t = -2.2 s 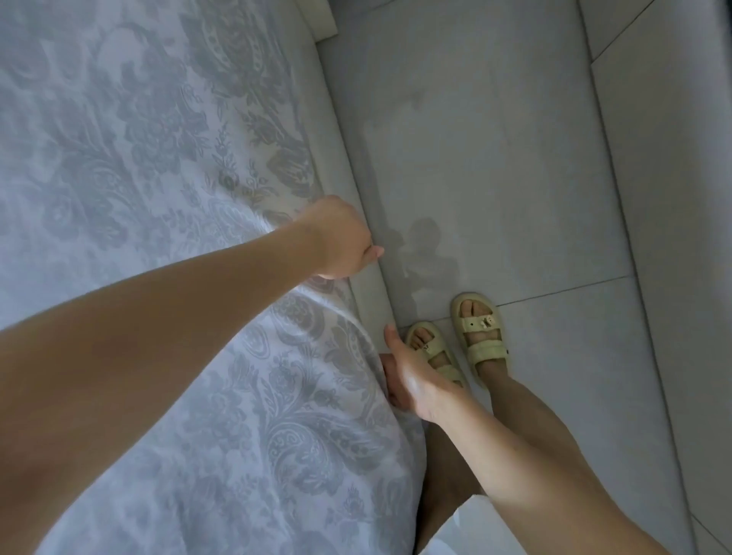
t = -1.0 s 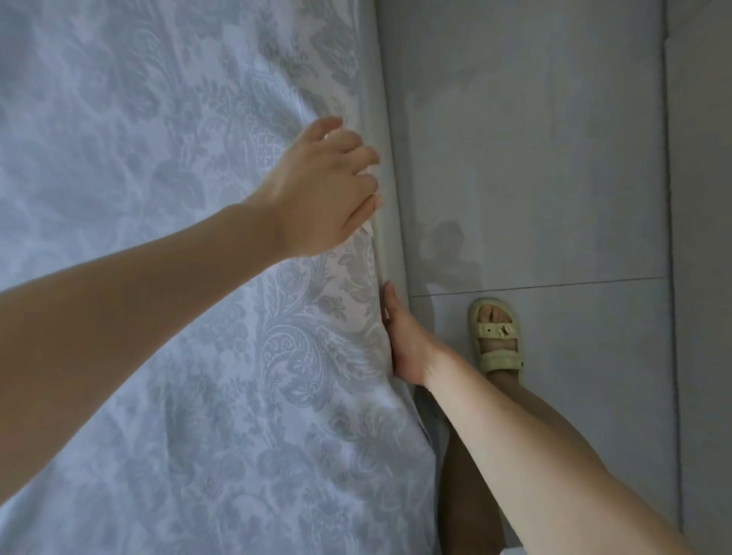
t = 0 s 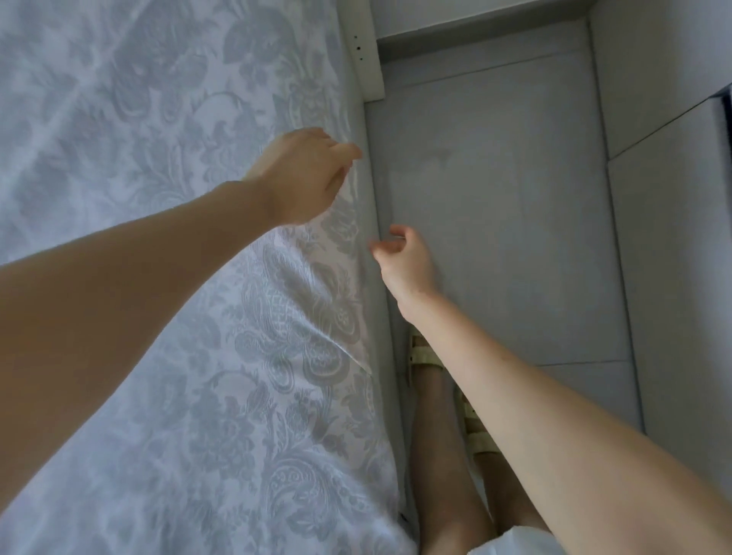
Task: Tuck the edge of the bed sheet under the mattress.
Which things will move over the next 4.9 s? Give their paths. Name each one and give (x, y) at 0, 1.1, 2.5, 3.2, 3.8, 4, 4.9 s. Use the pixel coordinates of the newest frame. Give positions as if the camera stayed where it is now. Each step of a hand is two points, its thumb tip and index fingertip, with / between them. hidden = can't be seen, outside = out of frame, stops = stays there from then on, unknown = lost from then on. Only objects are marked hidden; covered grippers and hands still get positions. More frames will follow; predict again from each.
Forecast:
grey floral bed sheet: (183, 286) (225, 177) (223, 151) (217, 153) (234, 186) (232, 186) (233, 266)
left hand: (339, 155)/(356, 142) (375, 162)/(355, 164) (375, 116)/(345, 118) (382, 139)/(332, 150) (376, 164)/(344, 162) (376, 162)/(340, 160) (388, 285)/(366, 282)
right hand: (373, 241)/(389, 228) (384, 216)/(374, 195) (369, 164)/(345, 168) (371, 148)/(321, 168) (366, 233)/(337, 243) (353, 215)/(319, 232) (381, 323)/(358, 323)

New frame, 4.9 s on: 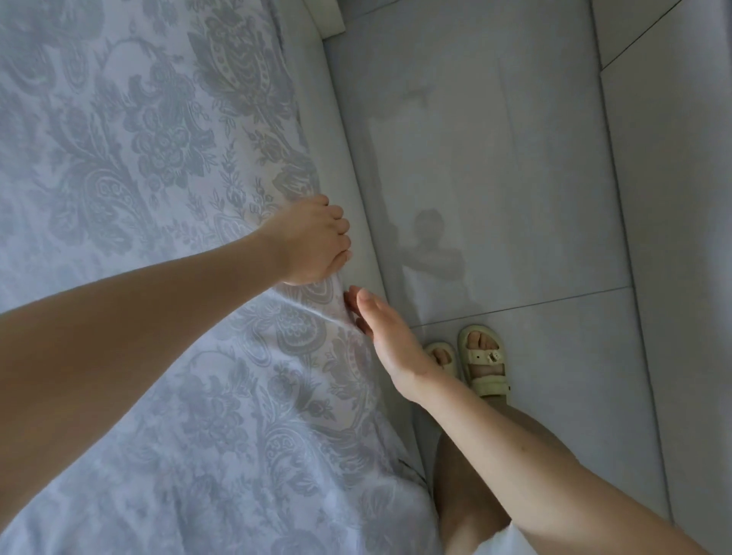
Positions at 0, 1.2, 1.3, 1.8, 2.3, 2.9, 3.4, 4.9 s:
grey floral bed sheet: (183, 252) (206, 464) (215, 483) outside outside (267, 497) (262, 500) (252, 548)
left hand: (359, 249)/(338, 247) (360, 470)/(348, 461) (371, 512)/(358, 507) outside/(376, 542) (373, 536)/(369, 500) (407, 405)/(371, 385) (404, 409)/(349, 413) (436, 534)/(394, 490)
right hand: (355, 290)/(333, 292) (421, 434)/(404, 447) (420, 478)/(414, 488) outside/(418, 530) (438, 547)/(428, 536) (413, 485)/(395, 466) (372, 435)/(332, 448) (424, 486)/(373, 508)

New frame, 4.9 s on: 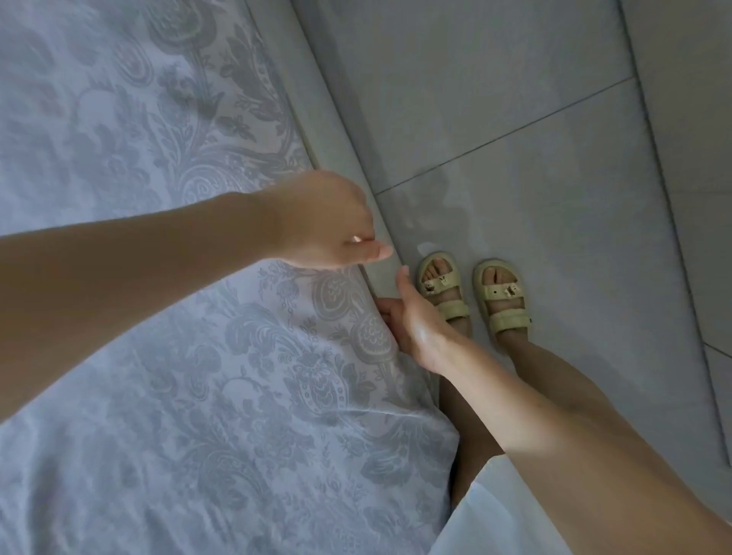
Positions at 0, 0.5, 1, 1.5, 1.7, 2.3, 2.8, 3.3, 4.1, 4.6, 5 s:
grey floral bed sheet: (189, 315) (227, 368) (260, 415) (275, 473) (283, 478) outside outside outside outside outside outside

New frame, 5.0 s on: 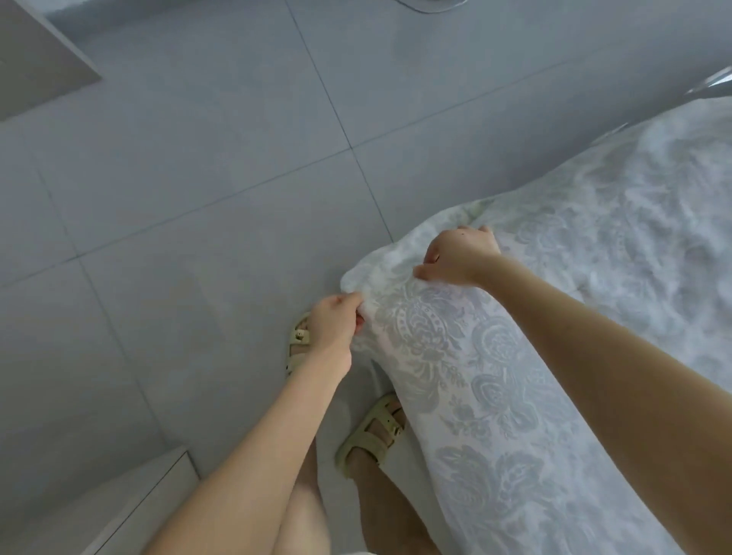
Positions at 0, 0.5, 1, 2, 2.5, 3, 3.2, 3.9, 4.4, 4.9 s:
grey floral bed sheet: (560, 332) (521, 295) (526, 306) (546, 310) (613, 312) (633, 324) (648, 335) (670, 338) (661, 342) (601, 340)
left hand: (359, 299)/(359, 309) (343, 266)/(346, 283) (340, 289)/(352, 305) (443, 263)/(485, 275) unknown
right hand: (415, 266)/(429, 270) (425, 243)/(424, 251) (394, 253)/(418, 275) (478, 213)/(477, 266) (445, 169)/(432, 206) (487, 274)/(532, 349) (499, 273)/(543, 351) (517, 201)/(527, 269) (479, 263)/(527, 302) (454, 237)/(467, 250)

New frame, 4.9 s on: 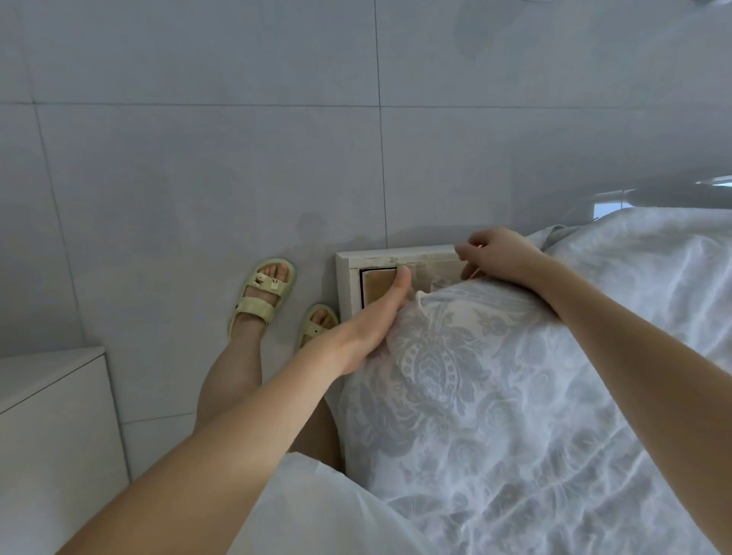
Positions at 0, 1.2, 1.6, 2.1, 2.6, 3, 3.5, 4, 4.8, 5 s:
grey floral bed sheet: (549, 400) (500, 387) (507, 382) (509, 382) (467, 451) (448, 477) (440, 498) (432, 521) (444, 486) (447, 478)
left hand: (408, 263)/(450, 313) (345, 311)/(389, 334) (301, 269)/(332, 294) (289, 316)/(327, 332) (284, 403)/(313, 417) (323, 469)/(334, 492) (321, 491)/(341, 498) (319, 490)/(349, 478) (317, 448)/(352, 453) (338, 456)/(384, 452)
right hand: (454, 249)/(461, 266) (412, 211)/(427, 260) (355, 266)/(375, 289) (363, 258)/(369, 263) (364, 258)/(369, 242) (321, 427)/(342, 404) (316, 430)/(347, 406) (307, 461)/(366, 428) (312, 433)/(357, 396) (315, 434)/(359, 399)

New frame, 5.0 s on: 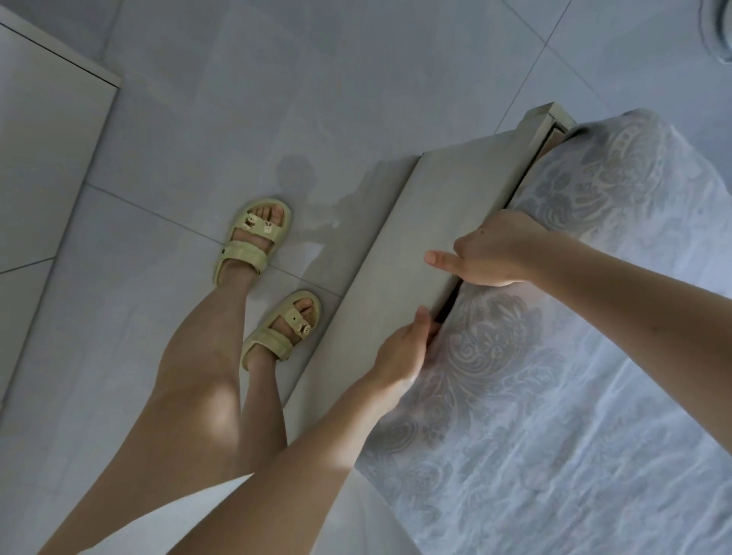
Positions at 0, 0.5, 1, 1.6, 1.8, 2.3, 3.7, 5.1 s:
grey floral bed sheet: (566, 366) (562, 356) (548, 402) (453, 475) (436, 497) (421, 532) (480, 525) outside
left hand: (429, 299)/(454, 332) (423, 293)/(445, 320) (387, 374)/(400, 385) (350, 398)/(368, 412) (298, 434)/(316, 450) (288, 470)/(304, 462) (341, 464)/(372, 470) outside
right hand: (423, 259)/(464, 262) (453, 218)/(514, 223) (399, 295)/(414, 290) (352, 357)/(395, 372) (336, 383)/(372, 400) (316, 436)/(360, 447) (347, 446)/(387, 419) outside

